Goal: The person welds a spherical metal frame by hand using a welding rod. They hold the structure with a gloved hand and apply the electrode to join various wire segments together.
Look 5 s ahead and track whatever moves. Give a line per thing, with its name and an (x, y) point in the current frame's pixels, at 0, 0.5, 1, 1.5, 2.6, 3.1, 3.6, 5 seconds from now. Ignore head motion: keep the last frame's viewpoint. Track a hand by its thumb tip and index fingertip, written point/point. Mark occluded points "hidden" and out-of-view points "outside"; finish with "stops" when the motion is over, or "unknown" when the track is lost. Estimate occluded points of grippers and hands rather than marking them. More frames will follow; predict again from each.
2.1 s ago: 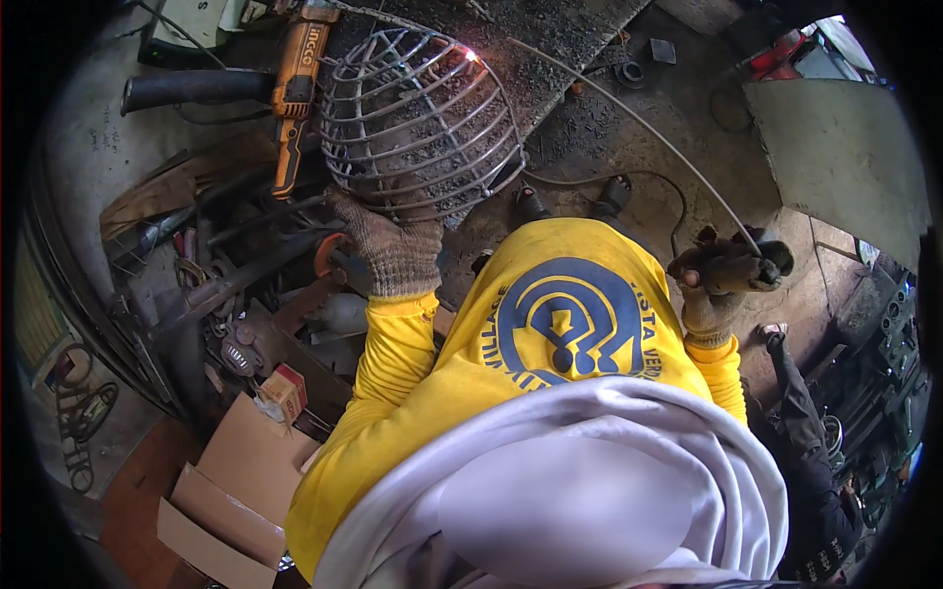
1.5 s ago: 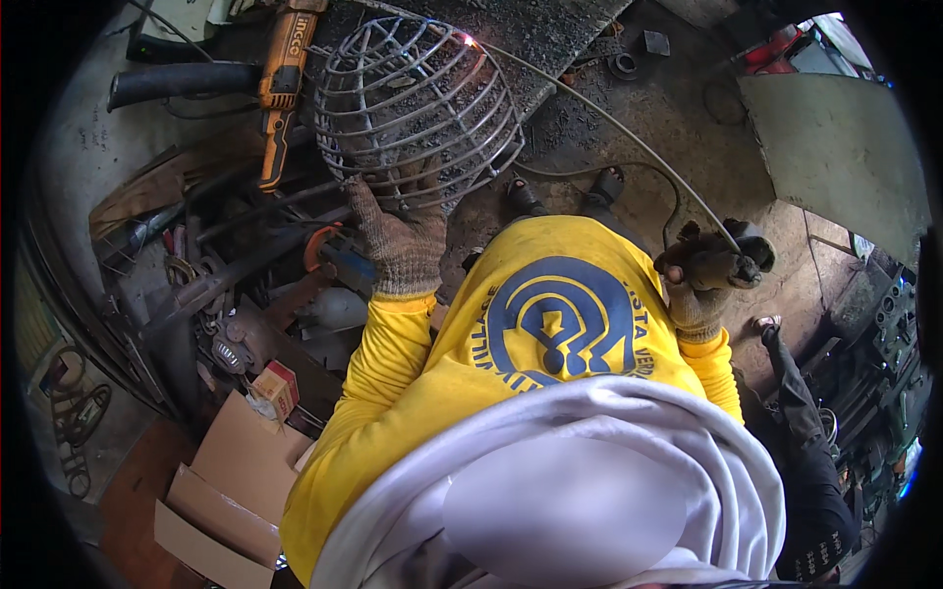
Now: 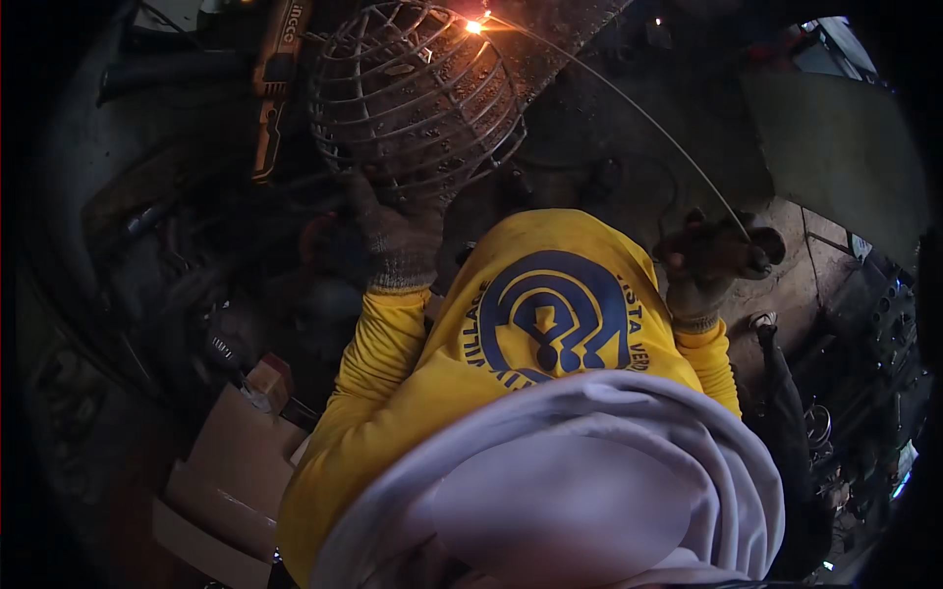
rounded metal wire cage frame: (415, 100) (417, 97) (404, 102) (415, 99) (414, 95) (415, 93) (407, 101) (398, 109)
right hand: (670, 253)/(702, 220) (666, 262)/(685, 228) (662, 245)/(684, 227) (664, 251)/(696, 220) (665, 246)/(695, 214) (673, 263)/(692, 226) (669, 252)/(692, 219) (669, 248)/(691, 217)

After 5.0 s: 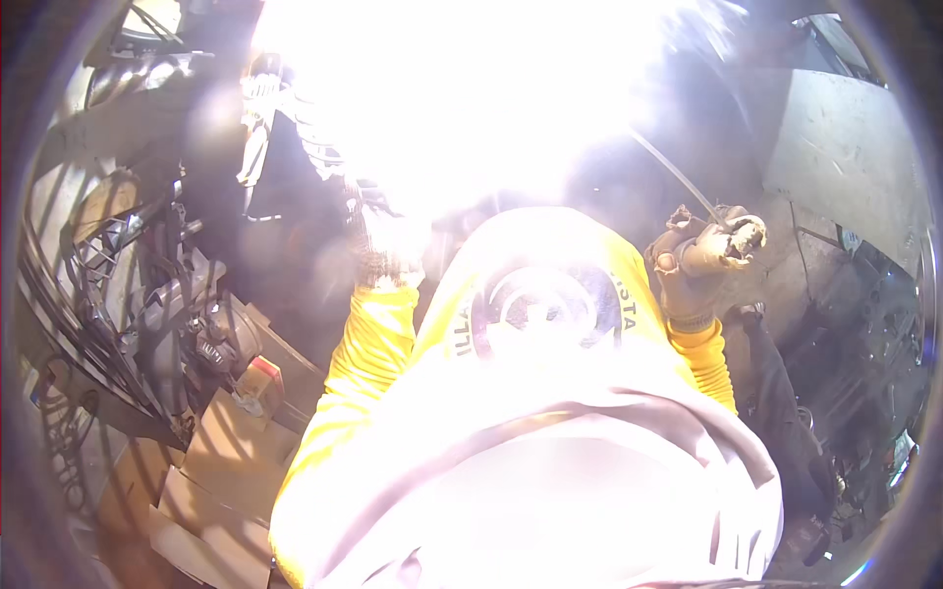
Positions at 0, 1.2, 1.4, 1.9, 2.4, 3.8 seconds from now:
rounded metal wire cage frame: (386, 115) (388, 116) (394, 112) (414, 105) (406, 117) (411, 114)
electrode holder with welding rod: (721, 246) (724, 246) (725, 244) (730, 261) (725, 271) (729, 259)
left hand: (349, 176)/(375, 158) (337, 178)/(365, 165) (339, 180)/(367, 160) (309, 187)/(350, 136) (320, 184)/(363, 138) (333, 188)/(382, 154)
right hand: (658, 251)/(680, 220) (658, 255)/(689, 216) (687, 244)/(700, 216) (671, 265)/(699, 232) (667, 278)/(692, 241) (670, 268)/(681, 245)

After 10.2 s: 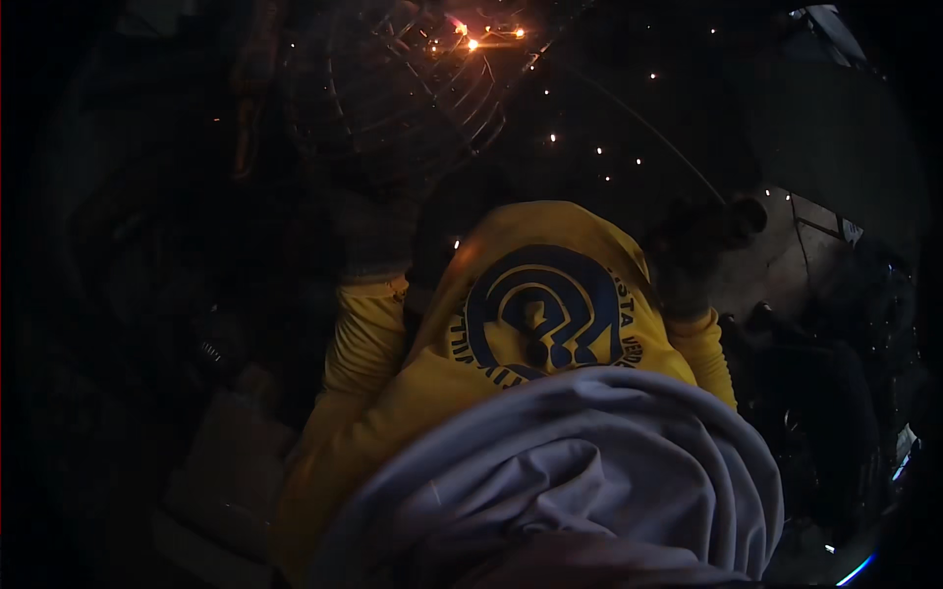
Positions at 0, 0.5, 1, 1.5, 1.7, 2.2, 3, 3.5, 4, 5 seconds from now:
rounded metal wire cage frame: (393, 94) (391, 97) (402, 89) (430, 75) (422, 79) (417, 80) (423, 80) (425, 75) (427, 75) (389, 49)
electrode holder with welding rod: (716, 228) (704, 227) (712, 219) (732, 213) (727, 216) (723, 216) (734, 211) (725, 212) (723, 210) (745, 202)
left hand: (311, 170)/(351, 126) (294, 165)/(339, 124) (338, 168)/(385, 142) (348, 138)/(394, 110) (331, 137)/(378, 103) (332, 142)/(376, 108) (330, 132)/(388, 92) (317, 142)/(361, 107) (321, 145)/(364, 113) (230, 146)/(267, 100)
right hand: (653, 238)/(672, 208) (653, 249)/(664, 207) (660, 240)/(673, 207) (687, 219)/(701, 194) (674, 229)/(689, 195) (670, 231)/(684, 199) (669, 230)/(698, 186) (678, 230)/(689, 198) (676, 232)/(682, 203) (696, 212)/(707, 184)

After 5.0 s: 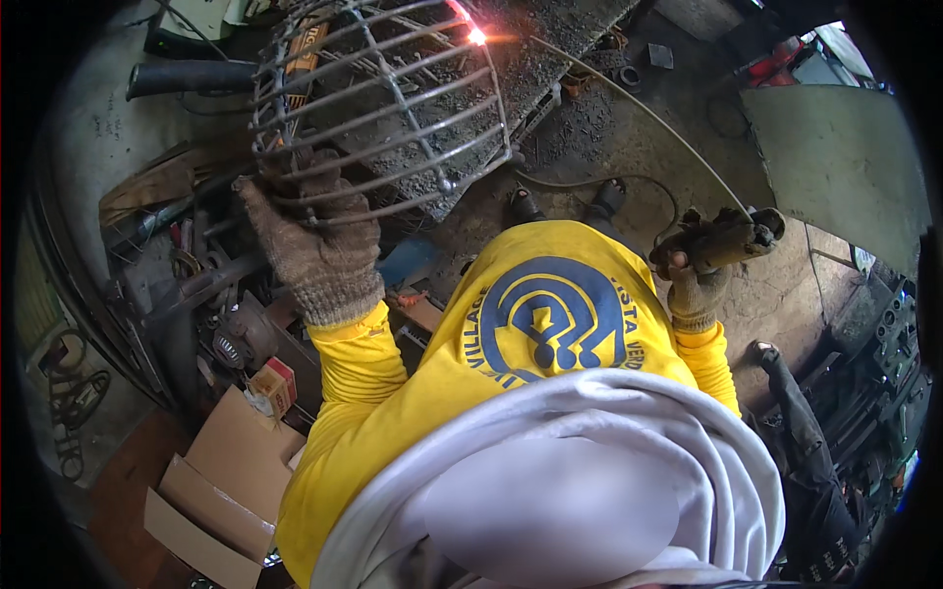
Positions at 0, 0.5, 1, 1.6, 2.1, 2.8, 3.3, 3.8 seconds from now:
rounded metal wire cage frame: (380, 103) (399, 87) (390, 100) (393, 102) (384, 105) (399, 101) (388, 103) (405, 101)
electrode holder with welding rod: (726, 240) (724, 247) (697, 239) (695, 236) (697, 234) (698, 238) (696, 236) (711, 232)
left hand: (245, 183)/(276, 147) (272, 149)/(300, 124) (269, 160)/(298, 137) (267, 165)/(299, 138) (279, 150)/(309, 124) (272, 156)/(306, 131) (277, 159)/(315, 125) (281, 149)/(303, 130)
right hand: (674, 252)/(689, 223) (667, 263)/(682, 227) (643, 258)/(660, 224) (643, 257)/(655, 226) (641, 239)/(664, 217) (645, 253)/(663, 221) (638, 249)/(659, 216) (650, 249)/(669, 213)

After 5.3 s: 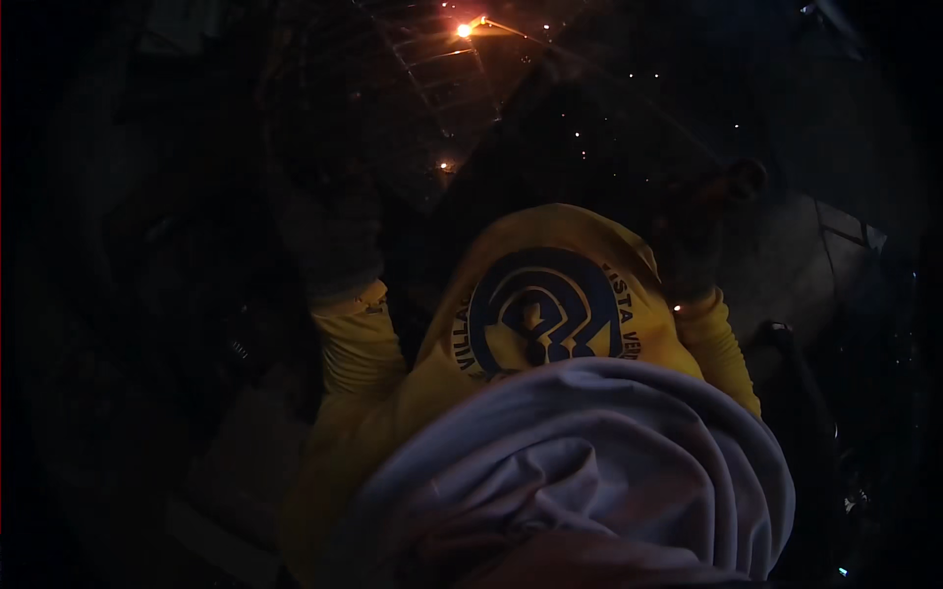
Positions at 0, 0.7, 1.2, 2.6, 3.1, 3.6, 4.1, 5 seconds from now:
electrode holder with welding rod: (716, 197) (713, 215) (717, 218) (742, 214) stops
left hand: (267, 149)/(288, 125) (259, 162)/(285, 134) (291, 156)/(323, 119) (306, 149)/(324, 126) (303, 144)/(323, 138) (300, 149)/(327, 122) (307, 145)/(321, 122) (296, 143)/(324, 118)
right hand: (652, 218)/(684, 172) (654, 240)/(670, 199) (662, 243)/(674, 204) (679, 239)/(696, 200) (682, 233)/(701, 207) (690, 237)/(710, 192) stops

